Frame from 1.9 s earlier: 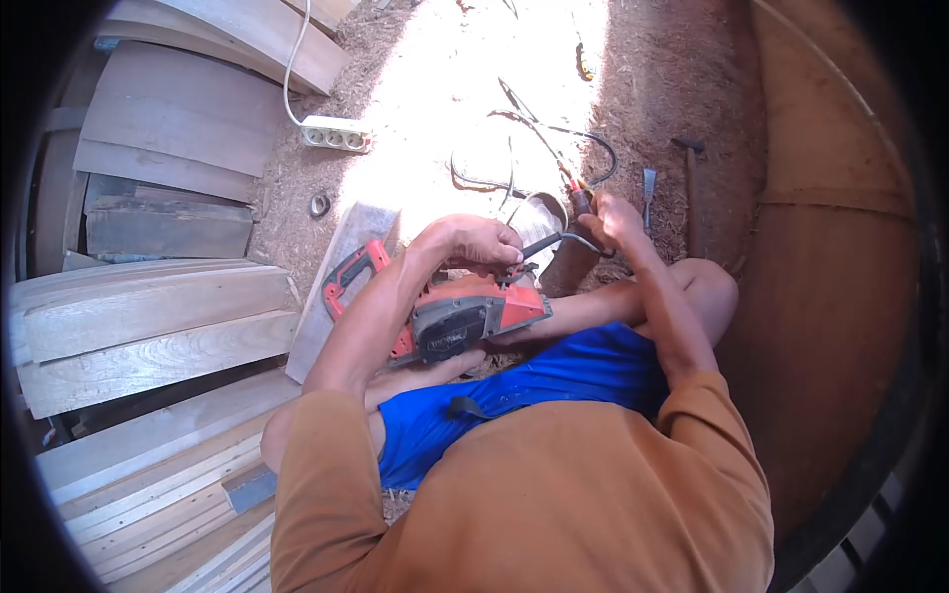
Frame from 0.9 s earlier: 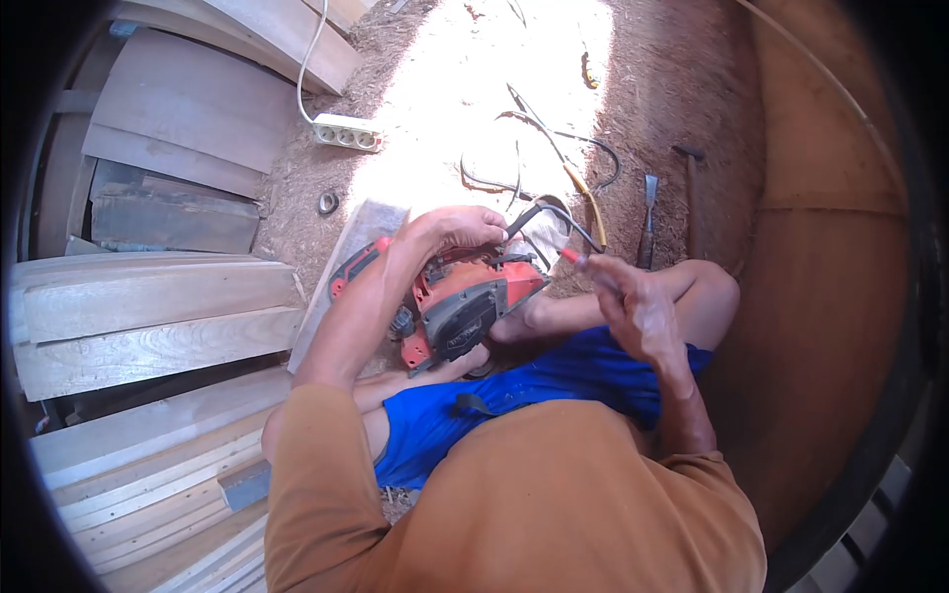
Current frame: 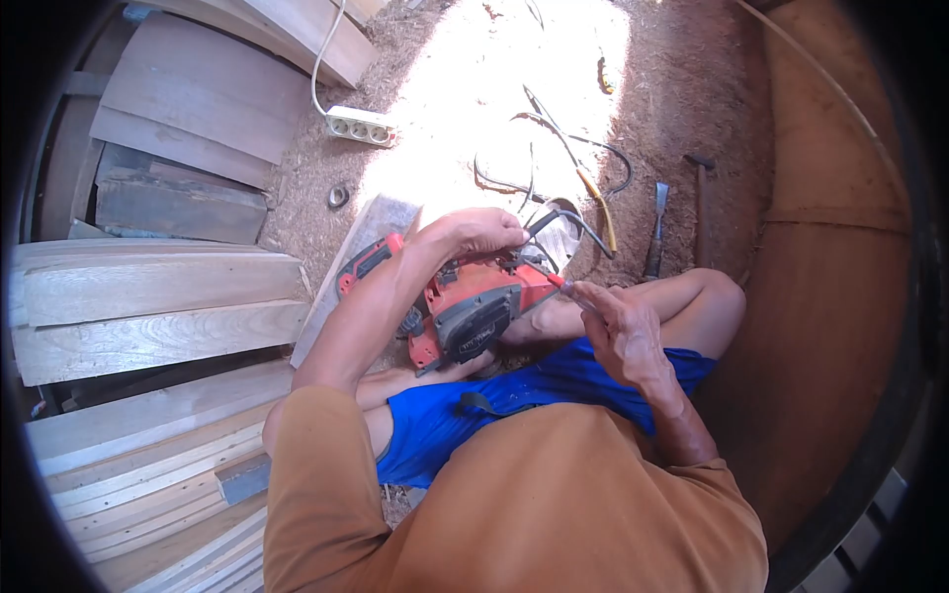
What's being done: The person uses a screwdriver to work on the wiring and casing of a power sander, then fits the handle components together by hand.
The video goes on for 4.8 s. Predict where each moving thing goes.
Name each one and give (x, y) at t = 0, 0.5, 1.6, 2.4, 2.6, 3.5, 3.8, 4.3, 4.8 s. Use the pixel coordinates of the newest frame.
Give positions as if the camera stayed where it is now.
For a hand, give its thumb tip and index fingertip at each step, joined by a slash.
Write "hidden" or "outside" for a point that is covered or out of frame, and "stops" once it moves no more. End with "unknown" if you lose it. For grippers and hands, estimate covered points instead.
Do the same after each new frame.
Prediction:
red-handled screwdriver: (560, 283) (560, 283) (555, 290) (561, 286) (558, 283) (546, 277) (548, 283) (549, 283) (541, 281)
right hand: (590, 315)/(576, 287) (586, 315)/(570, 288) (569, 312)/(570, 295) (570, 285)/(570, 295) (572, 302)/(565, 283) (568, 300)/(560, 284) (566, 301)/(555, 282) (583, 309)/(562, 278) (573, 314)/(551, 283)

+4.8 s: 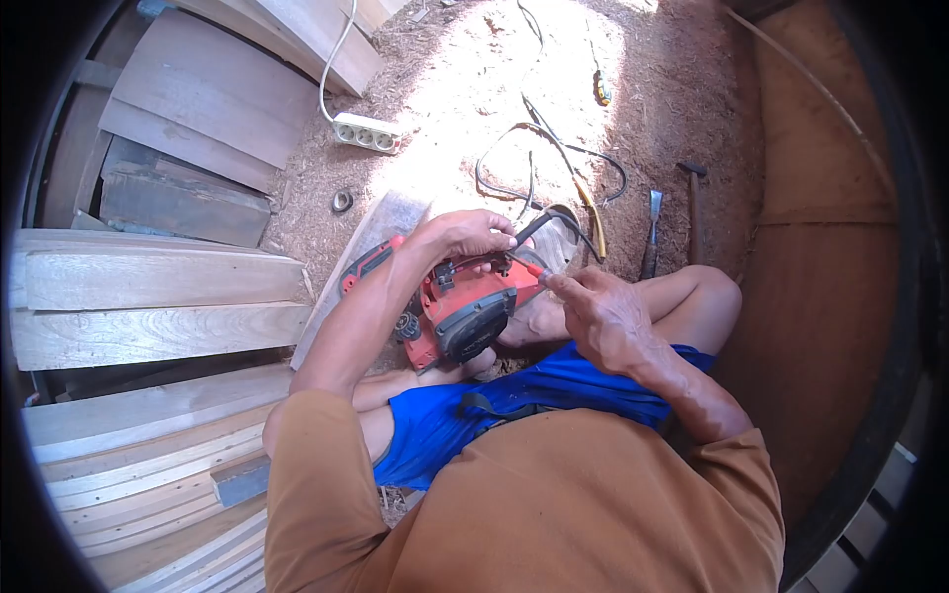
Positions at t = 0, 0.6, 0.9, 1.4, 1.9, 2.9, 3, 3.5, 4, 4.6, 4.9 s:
red-handled screwdriver: (543, 276) (548, 283) (540, 283) (545, 280) (552, 277) (557, 291) (566, 285) (554, 286) (553, 284) stops
right hand: (574, 308)/(552, 278) (564, 305)/(557, 278) (565, 322)/(549, 295) (566, 310)/(561, 286) (559, 276)/(562, 280) (577, 307)/(566, 281) (590, 314)/(575, 282) (576, 310)/(560, 287) (579, 307)/(562, 284) (576, 313)/(560, 285) (564, 322)/(555, 294)

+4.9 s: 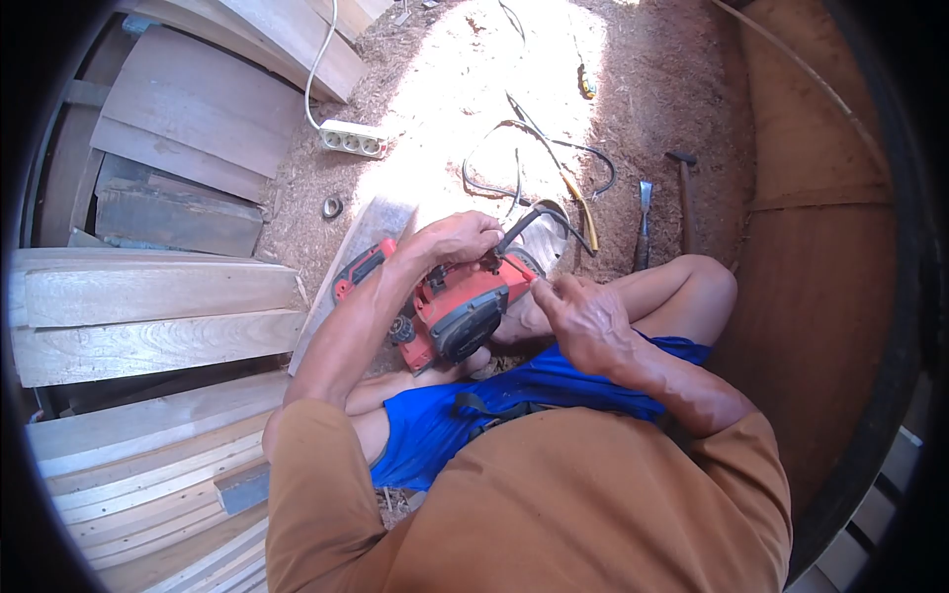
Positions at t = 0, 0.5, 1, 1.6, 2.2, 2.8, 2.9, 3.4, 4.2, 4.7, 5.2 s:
left hand: (500, 239)/(498, 251) (493, 236)/(498, 248) (494, 238)/(496, 248) (495, 238)/(500, 252) (496, 238)/(503, 249) (502, 231)/(501, 248) (503, 231)/(504, 248) (501, 231)/(504, 247) (502, 216)/(503, 250) (504, 209)/(509, 249) (501, 249)/(501, 247)
right hand: (553, 317)/(543, 289) (559, 285)/(546, 281) (553, 296)/(559, 288) (564, 316)/(549, 287) (559, 298)/(561, 278) (575, 307)/(556, 277) (571, 305)/(552, 276) (563, 303)/(545, 279) (553, 305)/(543, 285) (559, 311)/(549, 288) (542, 280)/(550, 281)

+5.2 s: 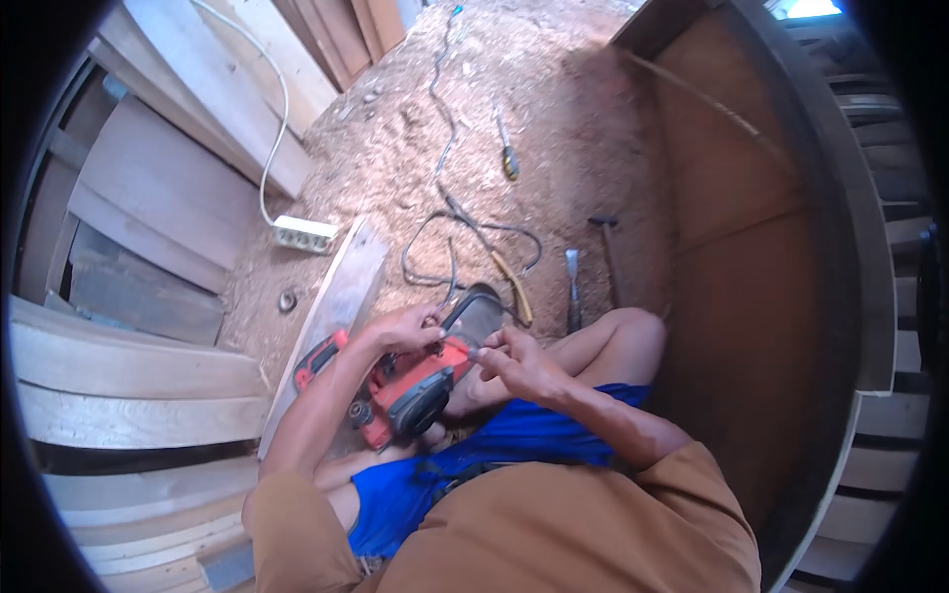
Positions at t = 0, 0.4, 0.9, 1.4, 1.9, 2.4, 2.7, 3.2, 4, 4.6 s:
left hand: (441, 331)/(442, 329) (442, 328)/(444, 328) (439, 314)/(438, 337) (441, 312)/(442, 339) (436, 318)/(434, 341) (434, 311)/(434, 340) (440, 307)/(437, 341) (442, 322)/(438, 338) stops
right hand: (476, 354)/(485, 353) (495, 379)/(482, 359) (485, 367)/(487, 355) (482, 370)/(486, 360) (492, 371)/(487, 347) (488, 388)/(467, 359) (493, 387)/(477, 359) (496, 369)/(486, 351) (503, 376)/(485, 358) (504, 381)/(489, 362)

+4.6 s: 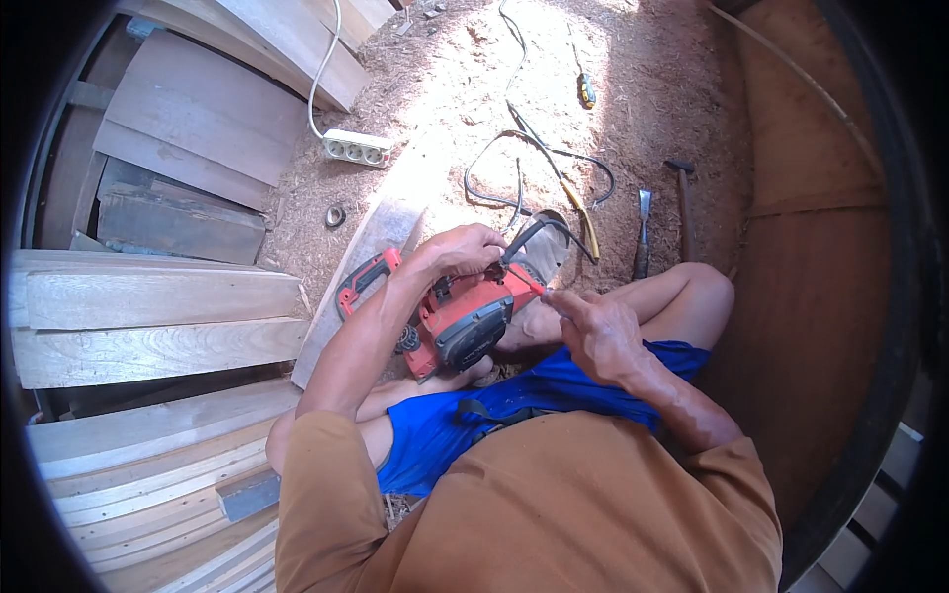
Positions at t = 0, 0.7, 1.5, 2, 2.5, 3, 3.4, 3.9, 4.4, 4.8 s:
right hand: (570, 324)/(556, 300) (549, 308)/(548, 292) (553, 295)/(555, 294) (563, 320)/(551, 289) (563, 294)/(558, 288) (557, 307)/(551, 292) (569, 304)/(566, 276) (561, 304)/(554, 290) (569, 305)/(566, 290) (570, 311)/(553, 290)

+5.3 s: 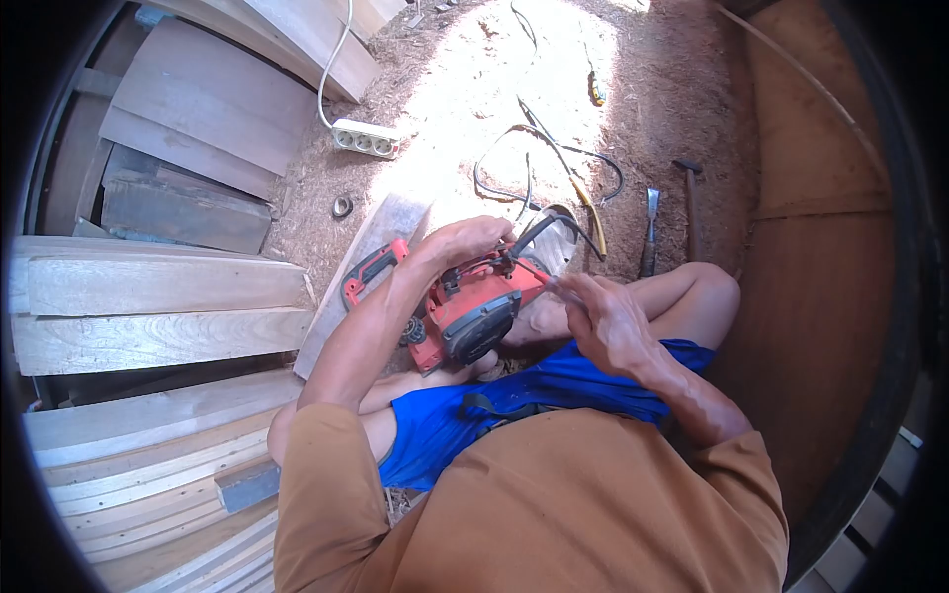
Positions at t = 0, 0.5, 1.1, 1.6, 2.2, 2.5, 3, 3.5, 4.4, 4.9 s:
left hand: (506, 234)/(505, 258) (508, 235)/(505, 260) (507, 221)/(509, 257) (510, 219)/(515, 259) (511, 216)/(514, 259) (511, 215)/(515, 253) (513, 216)/(511, 255) (515, 216)/(515, 257) (509, 241)/(512, 256) (508, 241)/(515, 254)
right hand: (575, 306)/(560, 283) (575, 306)/(558, 285) (559, 311)/(556, 284) (562, 314)/(557, 291) (560, 311)/(559, 295) (559, 295)/(561, 291) (566, 314)/(556, 291) stops

